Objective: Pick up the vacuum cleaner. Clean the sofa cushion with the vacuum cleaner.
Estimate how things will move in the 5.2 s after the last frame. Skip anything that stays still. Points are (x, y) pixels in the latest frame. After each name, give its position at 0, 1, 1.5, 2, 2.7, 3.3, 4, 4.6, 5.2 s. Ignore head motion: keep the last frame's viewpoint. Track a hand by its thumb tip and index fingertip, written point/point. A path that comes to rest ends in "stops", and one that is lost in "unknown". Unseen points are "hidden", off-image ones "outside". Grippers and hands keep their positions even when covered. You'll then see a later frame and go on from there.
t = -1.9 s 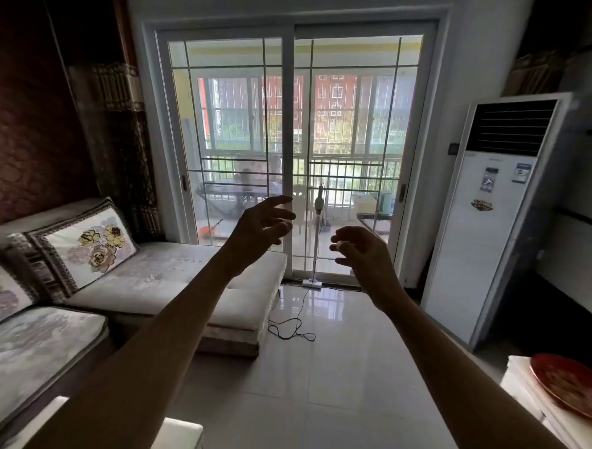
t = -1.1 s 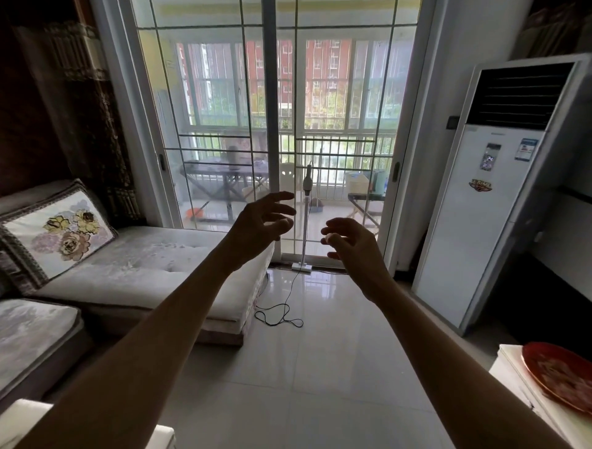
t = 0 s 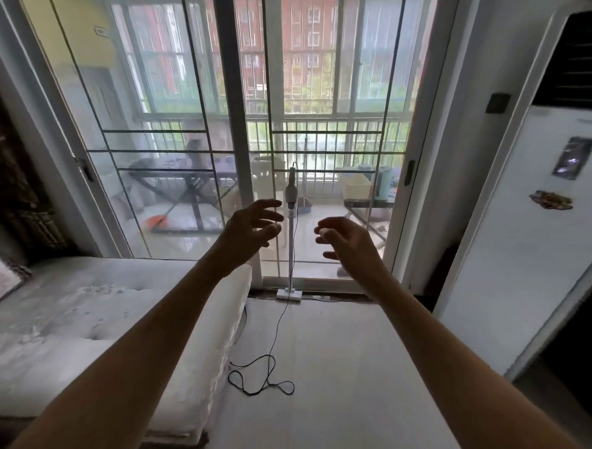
white corded stick vacuum cleaner: (291, 196) (291, 196) (291, 196) (291, 197) (298, 204) (312, 212) (336, 236) (305, 249) (276, 298)
left hand: (279, 226)/(279, 202) (286, 161)/(286, 155) (282, 164)/(282, 161) (274, 177)/(274, 175) (279, 184)/(279, 182) (299, 198)/(298, 198) (341, 216)/(338, 234) (309, 232)/(313, 246) (276, 279)/(285, 294)
right hand: (323, 230)/(319, 225) (301, 159)/(300, 158) (298, 164)/(296, 163) (291, 180)/(289, 179) (299, 187)/(297, 186) (318, 194)/(321, 198) (353, 211)/(354, 221) (332, 225)/(334, 242) (305, 268)/(310, 283)

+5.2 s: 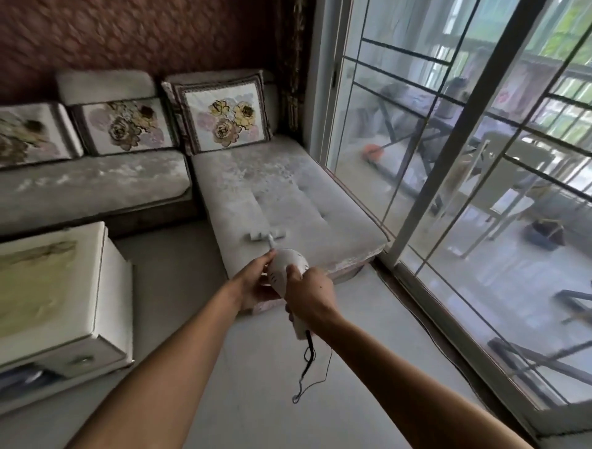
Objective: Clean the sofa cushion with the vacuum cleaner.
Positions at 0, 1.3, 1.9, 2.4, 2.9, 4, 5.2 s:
white corded stick vacuum cleaner: (286, 268) (310, 267) (323, 261) (328, 250) (317, 228) (309, 178) (268, 138)
left hand: (279, 248)/(286, 271) (301, 255)/(307, 259) (315, 251)/(321, 255) (319, 240)/(322, 244) (309, 220)/(313, 224) (303, 172)/(304, 178) (262, 132)/(265, 138)
right hand: (295, 264)/(296, 283) (315, 264)/(305, 291) (331, 266)/(322, 281) (337, 248)/(333, 269) (325, 226)/(319, 242) (316, 171)/(313, 181) (268, 129)/(264, 139)

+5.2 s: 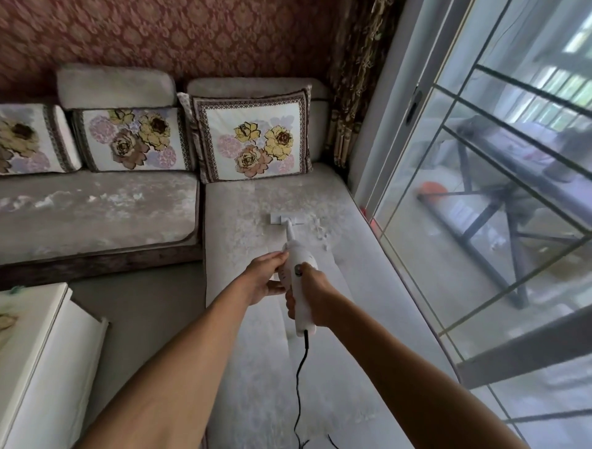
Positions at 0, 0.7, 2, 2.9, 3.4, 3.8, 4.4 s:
white corded stick vacuum cleaner: (298, 263) (289, 206) (265, 212) (282, 296) (300, 383) (311, 442) outside
left hand: (289, 254)/(293, 256) (280, 202)/(284, 205) (255, 209)/(260, 214) (270, 289)/(271, 292) (283, 371)/(284, 369) (289, 423)/(289, 418) outside
right hand: (299, 268)/(287, 287) (290, 207)/(279, 225) (263, 214)/(254, 232) (288, 304)/(277, 332) (310, 402)/(299, 445) outside outside

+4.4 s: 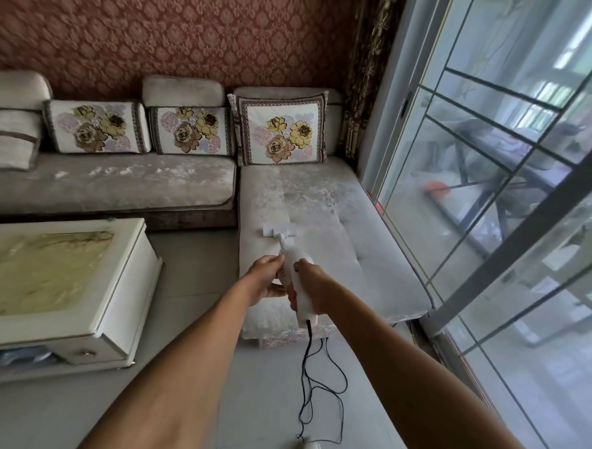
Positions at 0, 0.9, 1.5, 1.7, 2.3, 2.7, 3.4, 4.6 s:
white corded stick vacuum cleaner: (295, 260) (301, 288) (352, 260) (356, 241) (365, 205) (355, 183) (338, 153) (338, 147)
left hand: (286, 255)/(288, 263) (290, 283)/(295, 288) (338, 256)/(343, 261) (343, 240)/(348, 246) (353, 207)/(356, 214) (344, 186)/(347, 192) (331, 155)/(332, 161) (332, 146)/(334, 153)
right hand: (298, 263)/(289, 285) (307, 293)/(294, 318) (357, 262)/(347, 284) (363, 243)/(353, 264) (370, 207)/(357, 223) (354, 186)/(349, 195) (341, 151)/(334, 160) (339, 145)/(334, 151)

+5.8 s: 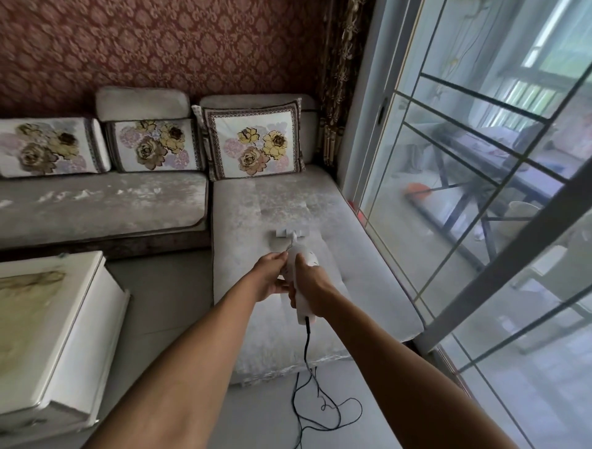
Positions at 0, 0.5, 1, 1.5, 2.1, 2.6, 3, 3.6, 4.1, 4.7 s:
white corded stick vacuum cleaner: (299, 256) (212, 257) (193, 236) (198, 189) (181, 159) (175, 150) (175, 152) (172, 159) (126, 159) (104, 163)
left hand: (288, 253)/(294, 259) (203, 263)/(211, 265) (182, 236)/(194, 240) (187, 189)/(197, 195) (175, 160)/(181, 166) (170, 151)/(178, 158) (170, 151)/(178, 158) (162, 156)/(171, 164) (117, 156)/(129, 163) (97, 164)/(108, 170)
right hand: (300, 255)/(290, 281) (207, 260)/(201, 291) (193, 232)/(188, 257) (197, 187)/(196, 208) (178, 160)/(173, 171) (173, 148)/(164, 160) (175, 149)/(169, 165) (169, 155)/(172, 176) (125, 158)/(123, 167) (107, 163)/(101, 166)

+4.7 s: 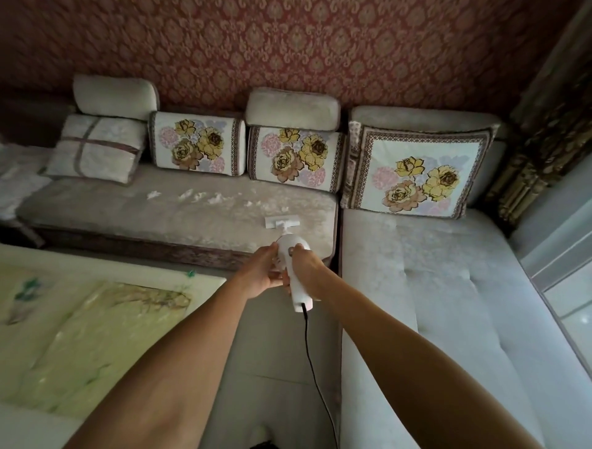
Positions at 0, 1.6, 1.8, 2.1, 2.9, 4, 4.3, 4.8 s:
white corded stick vacuum cleaner: (290, 246) (281, 173) (281, 175) (271, 189) (238, 211) (251, 164) (246, 161) (235, 155)
left hand: (279, 244)/(290, 254) (270, 176)/(280, 180) (271, 177)/(280, 181) (262, 185)/(271, 194) (228, 213)/(234, 221) (241, 166)/(250, 172) (238, 163)/(246, 167) (226, 153)/(234, 160)
right hand: (295, 249)/(288, 257) (281, 172)/(276, 176) (281, 176)/(277, 181) (273, 190)/(265, 204) (238, 214)/(231, 229) (252, 166)/(250, 168) (247, 164)/(241, 176) (235, 157)/(228, 168)

